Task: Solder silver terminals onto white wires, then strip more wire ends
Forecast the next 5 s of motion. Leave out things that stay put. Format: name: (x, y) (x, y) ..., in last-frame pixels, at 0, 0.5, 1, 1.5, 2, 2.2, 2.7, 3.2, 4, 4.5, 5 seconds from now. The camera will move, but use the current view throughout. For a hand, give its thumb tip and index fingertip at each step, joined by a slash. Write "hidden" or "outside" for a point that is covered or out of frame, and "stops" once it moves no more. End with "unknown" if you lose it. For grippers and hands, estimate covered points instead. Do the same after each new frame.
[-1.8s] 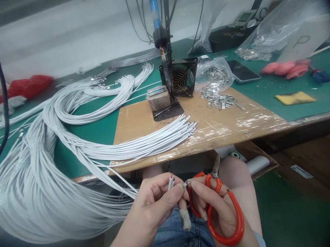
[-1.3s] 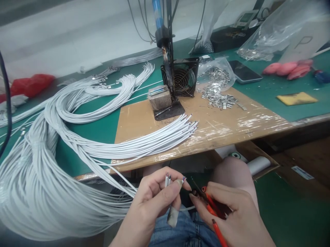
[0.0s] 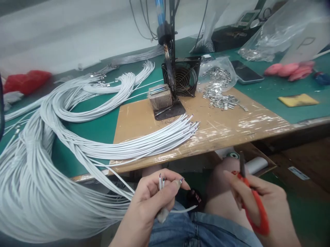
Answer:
red-handled scissors: (249, 191) (211, 202) (209, 203) (208, 204) (208, 205) (208, 205) (209, 206) (255, 196) (220, 197) (245, 185) (212, 203)
small bunch of white wires: (161, 188) (166, 186) (167, 188) (166, 189) (166, 190) (166, 190) (166, 191) (169, 184) (170, 195) (173, 193) (171, 188)
left hand: (181, 178)/(187, 189) (187, 175)/(190, 185) (188, 179)/(189, 187) (189, 180)/(189, 188) (188, 182)/(190, 192) (188, 183)/(190, 192) (189, 183)/(190, 192) (184, 175)/(193, 183) (191, 186)/(186, 196) (195, 186)/(189, 198) (194, 178)/(191, 187)
right hand: (226, 171)/(244, 200) (194, 196)/(213, 209) (205, 207)/(218, 215) (203, 202)/(222, 214) (202, 206)/(220, 217) (203, 207)/(221, 216) (206, 205)/(221, 220) (228, 180)/(246, 205) (196, 189)/(192, 186) (214, 172)/(220, 193) (196, 198)/(216, 213)

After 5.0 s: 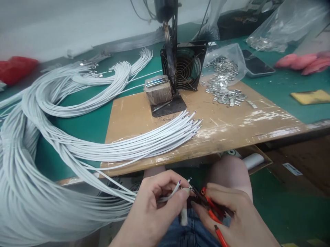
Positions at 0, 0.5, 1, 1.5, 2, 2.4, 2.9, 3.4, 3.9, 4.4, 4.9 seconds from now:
red-handled scissors: (211, 209) (213, 210) (213, 209) (239, 196) (228, 199) (228, 205) (220, 214) (216, 217) (216, 216) (213, 216) (233, 203)
small bunch of white wires: (168, 197) (168, 198) (168, 195) (172, 185) (169, 199) (169, 205) (169, 199) (171, 201) (171, 202) (170, 201) (167, 202)
left hand: (195, 187)/(190, 196) (194, 189)/(191, 194) (195, 189)/(193, 196) (188, 178)/(198, 184) (192, 190)/(196, 200) (200, 198)/(197, 211) (197, 191)/(197, 198) (202, 194)/(198, 202) (200, 194)/(196, 200) (198, 191)/(196, 198) (194, 187)/(187, 201)
right hand: (195, 203)/(216, 220) (201, 211)/(219, 224) (206, 204)/(230, 222) (213, 183)/(228, 205) (201, 184)/(196, 189) (203, 185)/(204, 200) (199, 202)/(215, 222) (201, 211)/(224, 231) (206, 217)/(229, 233) (203, 205)/(226, 229) (206, 187)/(203, 191)

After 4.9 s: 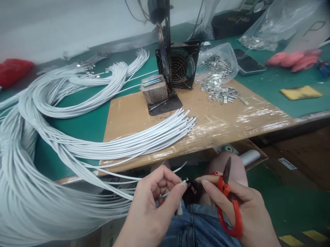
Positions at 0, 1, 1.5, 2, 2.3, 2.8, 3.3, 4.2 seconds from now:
red-handled scissors: (226, 193) (223, 191) (212, 209) (204, 209) (204, 209) (203, 209) (201, 207) (251, 193)
small bunch of white wires: (164, 195) (162, 186) (161, 185) (162, 186) (162, 186) (161, 186) (161, 186) (158, 191)
left hand: (189, 180)/(183, 193) (186, 178)/(185, 203) (183, 176)/(187, 187) (183, 177)/(186, 188) (183, 177)/(185, 188) (184, 179)/(185, 188) (184, 178)/(186, 187) (180, 182)/(185, 190)
right hand: (201, 180)/(199, 185) (199, 178)/(198, 185) (190, 196)/(211, 219) (192, 197)/(210, 218) (192, 197)/(213, 220) (194, 196)/(211, 219) (194, 194)/(213, 220) (230, 174)/(247, 206)

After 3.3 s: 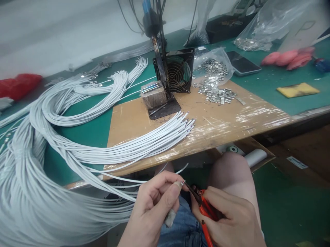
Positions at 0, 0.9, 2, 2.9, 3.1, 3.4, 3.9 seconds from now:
red-handled scissors: (204, 209) (254, 193) (226, 189) (234, 206) (248, 198) (235, 207) (259, 193)
small bunch of white wires: (162, 187) (156, 194) (161, 195) (171, 209) stops
left hand: (184, 179)/(188, 188) (181, 183)/(186, 191) (173, 190)/(174, 195) (205, 197)/(203, 217) (206, 198)/(206, 214) (206, 203)/(203, 220) (197, 193)/(202, 204)
right hand: (197, 196)/(217, 221) (232, 174)/(251, 207) (213, 182)/(222, 193) (201, 191)/(202, 203) (213, 179)/(225, 199) (207, 184)/(229, 223) (225, 173)/(235, 196)

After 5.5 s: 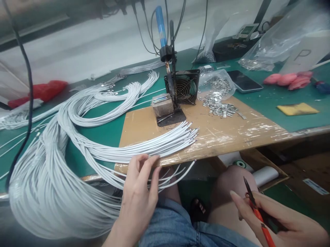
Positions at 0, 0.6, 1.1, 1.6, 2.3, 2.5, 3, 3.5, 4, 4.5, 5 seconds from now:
red-handled scissors: hidden hidden (240, 203) (222, 199) (214, 198) (235, 192) (207, 203) (210, 201) (241, 195) (233, 199) (230, 198)
small bunch of white wires: (155, 158) (176, 200) (176, 189) (173, 185) (171, 189) (170, 189) (171, 192) (170, 191) (167, 188) (166, 186) (171, 192)
left hand: (155, 168)/(160, 158) (173, 203)/(177, 203) (194, 193)/(187, 191) (186, 184)/(176, 187) (187, 190)/(173, 191) (186, 190)/(172, 192) (187, 194)/(174, 196) (187, 192)/(172, 194) (180, 188)/(170, 192) (176, 185)/(172, 190) (183, 190)/(176, 198)

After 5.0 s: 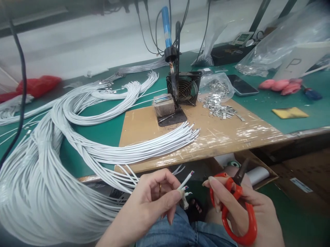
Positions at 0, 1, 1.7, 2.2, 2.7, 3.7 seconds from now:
red-handled scissors: (234, 196) (226, 201) (246, 194) (217, 218) (217, 219) (214, 217)
small bunch of white wires: (176, 191) (177, 199) (175, 196) (174, 202) (174, 204) (172, 202)
left hand: (189, 189)/(180, 197) (199, 196)/(192, 207) (196, 189)/(194, 199) (198, 192)/(198, 200) (196, 194)/(197, 199) (195, 188)/(194, 197)
right hand: (207, 179)/(206, 185) (200, 184)/(206, 198) (217, 175)/(220, 190) (202, 211)/(227, 232) (209, 221)/(228, 236) (208, 211)/(234, 233)

